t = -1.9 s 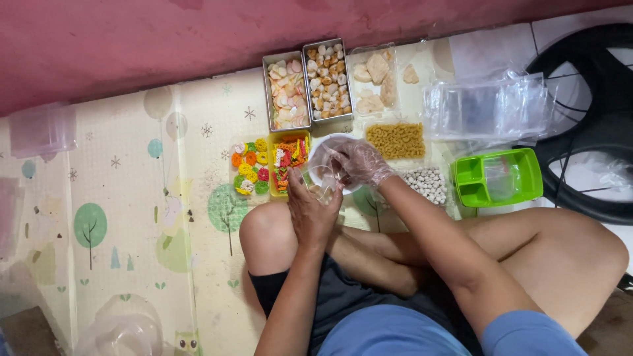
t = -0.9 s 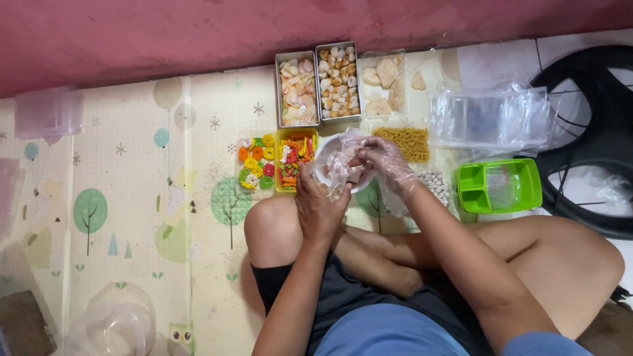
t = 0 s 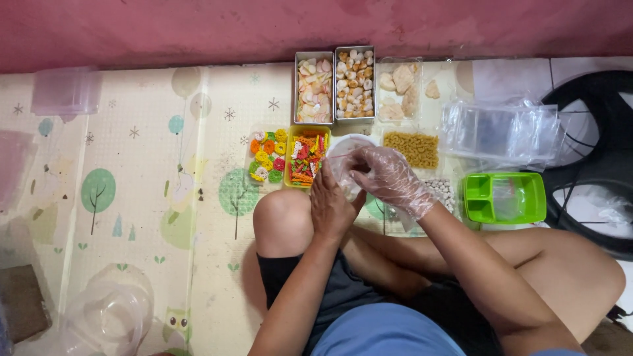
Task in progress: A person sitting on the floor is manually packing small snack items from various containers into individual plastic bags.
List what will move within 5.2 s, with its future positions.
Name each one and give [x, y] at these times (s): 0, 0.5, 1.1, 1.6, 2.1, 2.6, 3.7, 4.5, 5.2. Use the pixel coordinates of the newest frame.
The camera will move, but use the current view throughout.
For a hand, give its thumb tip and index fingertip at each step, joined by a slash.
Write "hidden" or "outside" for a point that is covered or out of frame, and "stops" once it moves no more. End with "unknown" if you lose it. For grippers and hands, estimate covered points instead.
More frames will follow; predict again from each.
left hand: [368, 192]/[324, 159] [370, 192]/[325, 159] [370, 194]/[328, 160] [372, 192]/[328, 160] [371, 194]/[330, 159] [371, 195]/[329, 160] [374, 188]/[323, 160] [383, 181]/[330, 154] [385, 179]/[332, 156]
right hand: [351, 174]/[350, 158] [356, 166]/[357, 157] [352, 173]/[356, 170] [354, 176]/[357, 169] [351, 175]/[352, 173] [353, 173]/[360, 170] [543, 171]/[543, 168] [527, 216]/[524, 199] [527, 211]/[522, 202]

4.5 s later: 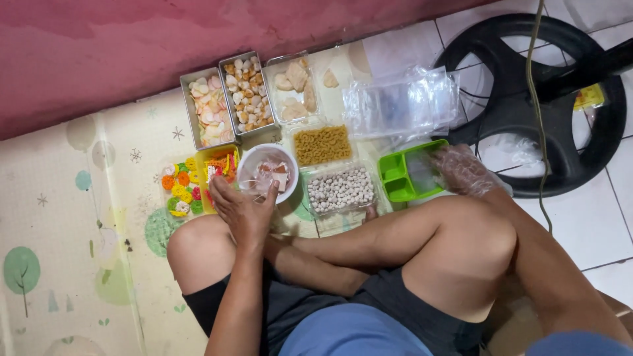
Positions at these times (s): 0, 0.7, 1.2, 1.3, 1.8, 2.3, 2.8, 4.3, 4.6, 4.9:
clear plastic cup with snacks: [253, 188] [252, 189] [250, 185] [249, 187] [246, 188] [251, 215] stops
small clear plastic bag: [424, 171] [422, 172] [424, 172] [425, 173] [432, 161] [312, 202] [316, 203] [322, 206] [318, 209] [318, 209]
left hand: [280, 185]/[214, 174] [277, 184]/[214, 176] [271, 185]/[216, 177] [270, 185]/[215, 178] [257, 191]/[218, 179] [309, 208]/[312, 208] [298, 203]/[302, 196] [306, 206]/[305, 201] stops
right hand: [434, 180]/[429, 164] [434, 175]/[429, 167] [438, 172]/[435, 166] [439, 175]/[433, 166] [443, 160]/[445, 146] [314, 221]/[307, 203] [303, 209]/[303, 211] [314, 212]/[317, 205] [305, 214]/[310, 207] [305, 215]/[307, 210]

